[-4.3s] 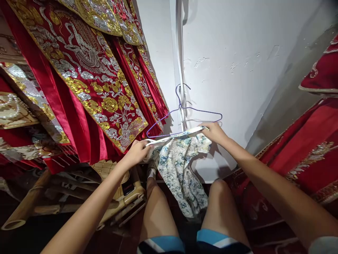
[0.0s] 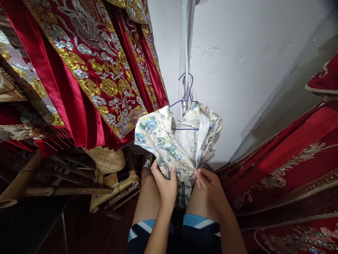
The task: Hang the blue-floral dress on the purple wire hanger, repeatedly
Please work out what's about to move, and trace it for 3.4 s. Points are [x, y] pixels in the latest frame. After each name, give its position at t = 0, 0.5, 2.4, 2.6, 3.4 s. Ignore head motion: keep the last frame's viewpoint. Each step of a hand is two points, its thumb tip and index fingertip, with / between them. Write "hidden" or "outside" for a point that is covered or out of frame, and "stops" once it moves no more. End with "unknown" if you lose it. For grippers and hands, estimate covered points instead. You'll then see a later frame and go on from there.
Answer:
blue-floral white dress: [180, 150] [185, 143] [192, 179] [193, 192] [178, 161]
purple wire hanger: [184, 115] [186, 114] [190, 105] stops
left hand: [175, 168]/[163, 159] [184, 173]/[188, 176] [184, 159]/[186, 165] [199, 168]/[203, 169] [157, 150]/[151, 155]
right hand: [195, 170]/[195, 181] [190, 152]/[190, 161] [206, 163]/[193, 170] [200, 166]/[183, 172] [195, 124]/[200, 130]

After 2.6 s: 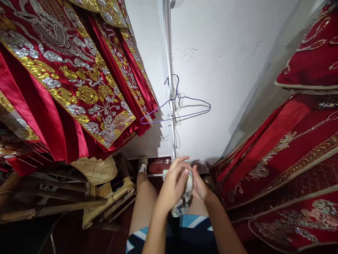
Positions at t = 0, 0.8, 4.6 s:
blue-floral white dress: [185, 194] [169, 164] [164, 153]
purple wire hanger: [176, 107] [176, 107] [172, 116]
left hand: [189, 169]/[193, 170] [146, 155]/[140, 161] unknown
right hand: [190, 166]/[175, 174] [183, 125]/[189, 130] [182, 168]/[184, 176]

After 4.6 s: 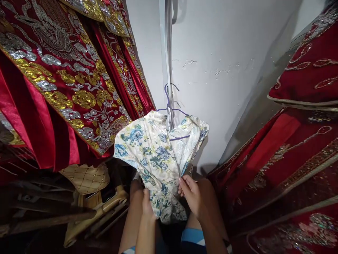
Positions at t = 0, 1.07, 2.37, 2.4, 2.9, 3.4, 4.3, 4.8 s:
blue-floral white dress: [161, 161] [171, 148] [185, 152] [186, 152] [190, 154] [169, 190] [176, 188] [163, 168]
right hand: [179, 178]/[181, 187] [175, 113]/[172, 119] [191, 172]/[189, 180] [191, 172]/[190, 180] [199, 173]/[199, 180] unknown

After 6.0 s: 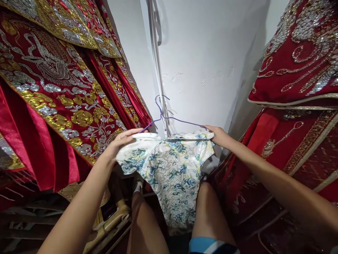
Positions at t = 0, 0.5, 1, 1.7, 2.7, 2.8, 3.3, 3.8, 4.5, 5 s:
blue-floral white dress: [172, 173] hidden hidden [167, 162] [147, 179] [155, 171] [156, 169] [165, 162] [169, 165] [165, 162]
purple wire hanger: [166, 127] hidden hidden [150, 135] hidden hidden hidden [168, 132] [167, 127] [167, 127]

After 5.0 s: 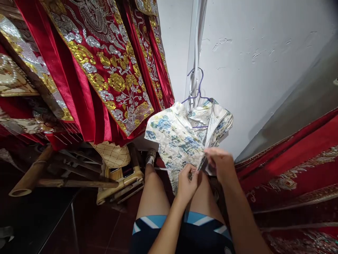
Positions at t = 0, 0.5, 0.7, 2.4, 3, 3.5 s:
blue-floral white dress: [185, 141] [192, 141] [193, 145] [190, 183] [204, 160] [179, 152]
left hand: [198, 171]/[198, 174] [188, 147]/[190, 144] [191, 120]/[196, 113] [212, 171]/[209, 153] [190, 167]/[180, 168] [153, 131]/[152, 134]
right hand: [204, 147]/[205, 154] [200, 113]/[199, 117] [200, 114]/[200, 119] [221, 163]/[197, 166] [209, 128]/[210, 133] [199, 121]/[199, 125]

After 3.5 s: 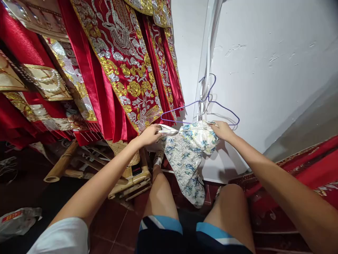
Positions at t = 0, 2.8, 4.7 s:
blue-floral white dress: [187, 155] [222, 136] [190, 154]
purple wire hanger: [204, 114] [225, 90] hidden
left hand: [163, 134]/[162, 136] [177, 115]/[171, 102] unknown

